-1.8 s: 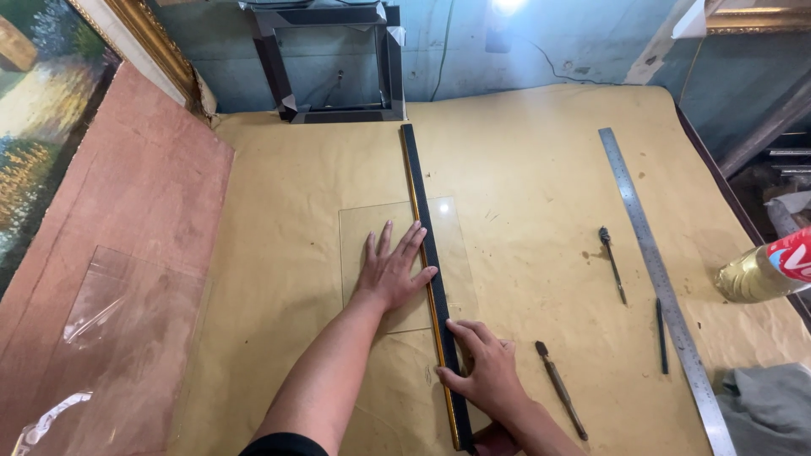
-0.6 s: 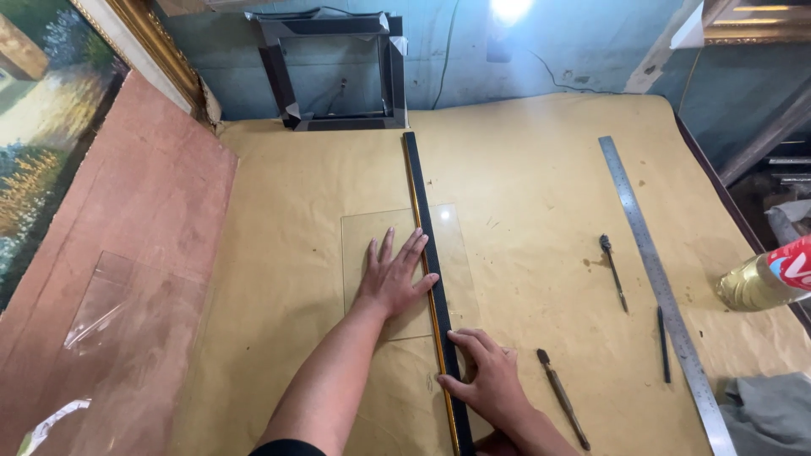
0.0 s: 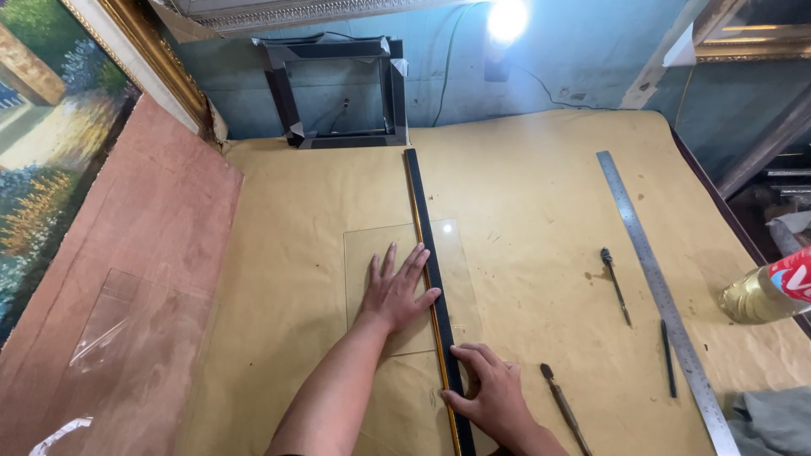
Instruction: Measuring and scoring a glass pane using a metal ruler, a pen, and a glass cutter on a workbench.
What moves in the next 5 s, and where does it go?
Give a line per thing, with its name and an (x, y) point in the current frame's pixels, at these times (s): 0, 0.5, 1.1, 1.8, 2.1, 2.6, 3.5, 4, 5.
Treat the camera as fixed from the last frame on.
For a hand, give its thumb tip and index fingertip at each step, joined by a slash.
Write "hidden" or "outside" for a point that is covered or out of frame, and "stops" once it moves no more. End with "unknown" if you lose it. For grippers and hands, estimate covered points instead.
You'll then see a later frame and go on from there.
thin dark oil brush: (617, 286) (617, 286) (617, 286) (616, 286) (590, 275) (468, 350) (449, 251) (491, 379) (563, 322)
left hand: (438, 290)/(426, 251) (438, 290)/(426, 251) (443, 328)/(429, 249) (443, 328)/(432, 255) (445, 328)/(432, 253) (442, 332)/(430, 251) (440, 306)/(429, 254) (441, 333)/(431, 253) (443, 329)/(431, 256)
right hand: (443, 394)/(450, 350) (443, 395)/(449, 351) (444, 396)/(450, 352) (605, 305)/(627, 290) (587, 293)/(588, 303) (475, 365)/(476, 357) (450, 258)/(451, 253) (506, 385)/(494, 386) (548, 391)/(558, 394)

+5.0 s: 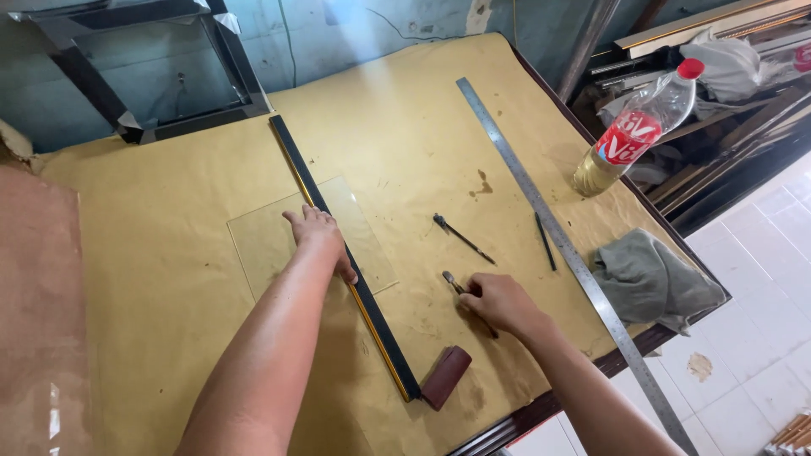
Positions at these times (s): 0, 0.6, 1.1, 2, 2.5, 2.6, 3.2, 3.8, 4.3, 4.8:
black and gold frame molding strip: (342, 257) (342, 258) (341, 258) (329, 254) (339, 262) (340, 262) (335, 262) (326, 254) (327, 256) (321, 254)
brass-handled glass cutter: (470, 303) (375, 280) (354, 299) (311, 181) (355, 294) (362, 312) (329, 244) (313, 185) (300, 185) (300, 184)
left hand: (357, 282)/(327, 217) (349, 271)/(326, 216) (347, 269)/(325, 218) (335, 269)/(318, 219) (347, 269)/(323, 221) (350, 274)/(324, 221) (342, 264)/(320, 219) (323, 258)/(314, 217) (328, 268)/(314, 218) (306, 248)/(312, 217)
right hand: (460, 300)/(469, 300) (386, 283)/(383, 273) (376, 299)/(380, 296) (323, 186)/(331, 183) (371, 293)/(381, 291) (381, 308)/(389, 308) (349, 244)/(354, 246) (331, 181)/(335, 183) (329, 177)/(328, 180) (329, 177)/(324, 178)

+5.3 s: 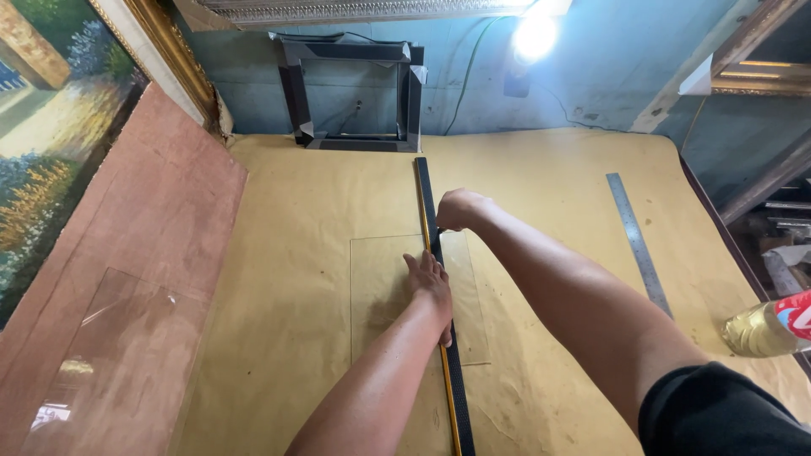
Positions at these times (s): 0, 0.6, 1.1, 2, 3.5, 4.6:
black and gold frame molding strip: (442, 309) (443, 310) (444, 311) (449, 310) (514, 297) (513, 294)
brass-handled glass cutter: (441, 231) (442, 232) (441, 236) (474, 381) (557, 350) (568, 360)
left hand: (430, 297)/(445, 270) (433, 299)/(443, 270) (448, 341)/(441, 274) (456, 338)/(450, 278) (391, 372)/(352, 348) (366, 373)/(348, 347)
right hand: (455, 226)/(452, 222) (452, 225)/(451, 225) (445, 227)/(449, 229) (474, 398)/(480, 397) (549, 381)/(570, 352) (493, 356)/(493, 341)

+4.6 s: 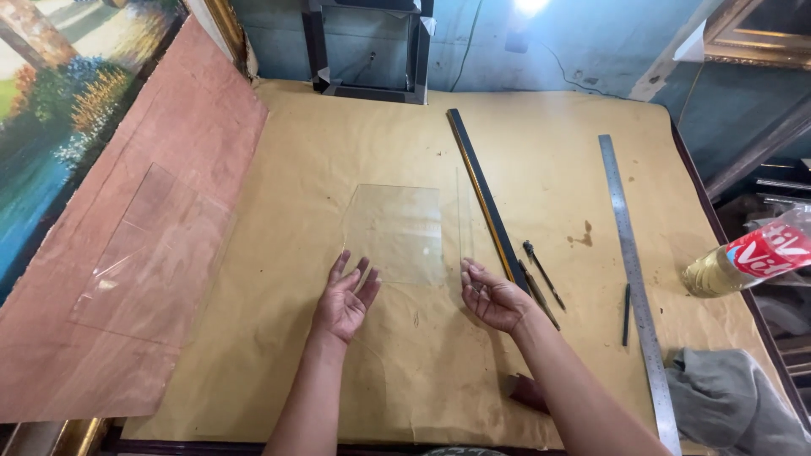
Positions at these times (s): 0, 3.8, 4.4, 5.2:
narrow glass offcut strip: (464, 225) (656, 190) stops
left hand: (359, 271)/(346, 253) (384, 266)/(358, 255) (421, 288)/(432, 281) (427, 247)/(391, 226)
right hand: (469, 270)/(471, 260) (577, 229)/(584, 230) (470, 292)/(441, 275) (484, 287)/(479, 265)

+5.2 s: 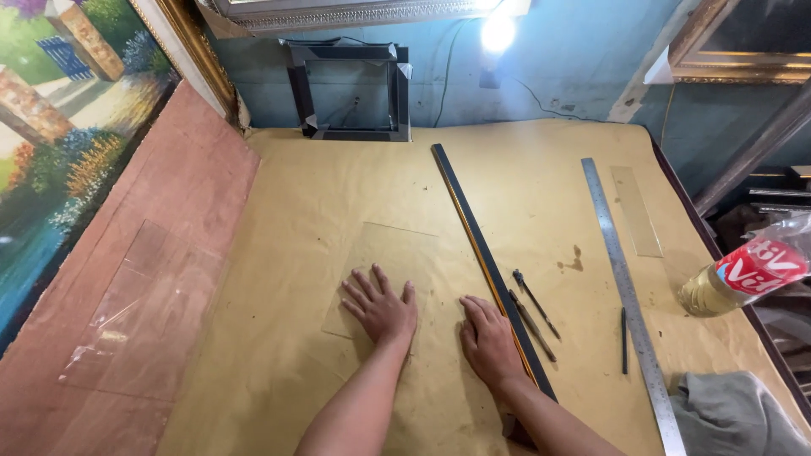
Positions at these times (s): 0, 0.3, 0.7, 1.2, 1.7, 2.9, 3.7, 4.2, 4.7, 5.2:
black and gold frame molding strip: (493, 269) (493, 269) (493, 269) (493, 269) (490, 271) (559, 265) stops
clear glass pane: (383, 284) (396, 284) (404, 307) stops
long steel ruler: (632, 310) (632, 310) (632, 310) (632, 310) (632, 310) (636, 333) (632, 307) (593, 331) (583, 358) (581, 367)
left hand: (410, 284)/(373, 265) (415, 298)/(395, 263) (412, 328)/(421, 289) (417, 312)/(405, 285) (418, 317)/(403, 288) (418, 316)/(403, 286) (417, 315)/(396, 281) (369, 336)/(317, 323) (360, 330)/(324, 331) (360, 326)/(326, 330)
right hand: (466, 323)/(460, 300) (470, 322)/(469, 298) (462, 330)/(457, 307) (458, 331)/(452, 323) (517, 352)/(522, 322) (631, 339)/(644, 323) (607, 295)/(607, 296) (555, 331)/(573, 333) (559, 355)/(573, 351) (556, 362)/(573, 360)

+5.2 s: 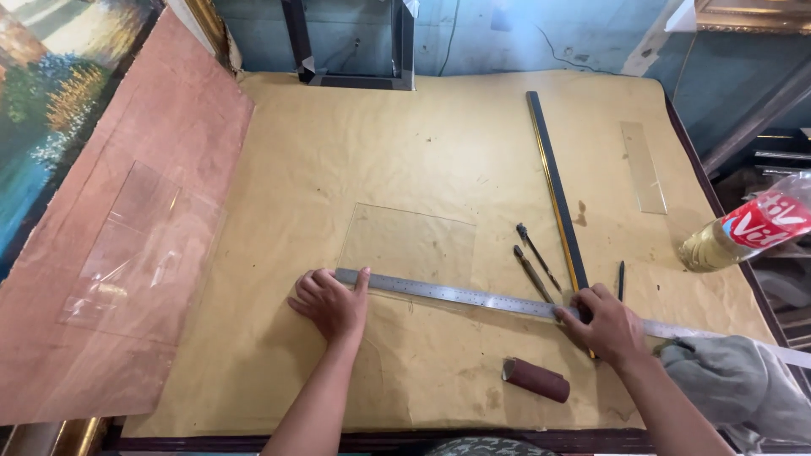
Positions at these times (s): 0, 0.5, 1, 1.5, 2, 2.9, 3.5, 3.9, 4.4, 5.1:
black pen: (621, 284) (621, 284) (621, 293) (621, 301) (491, 282) (494, 262) (488, 269) stops
right hand: (558, 312)/(574, 311) (556, 284)/(562, 281) (568, 251)/(576, 251) (623, 276)/(621, 272) (479, 278)/(494, 268) (488, 259)/(474, 258) (478, 271)/(471, 276) (472, 275)/(467, 279) stops

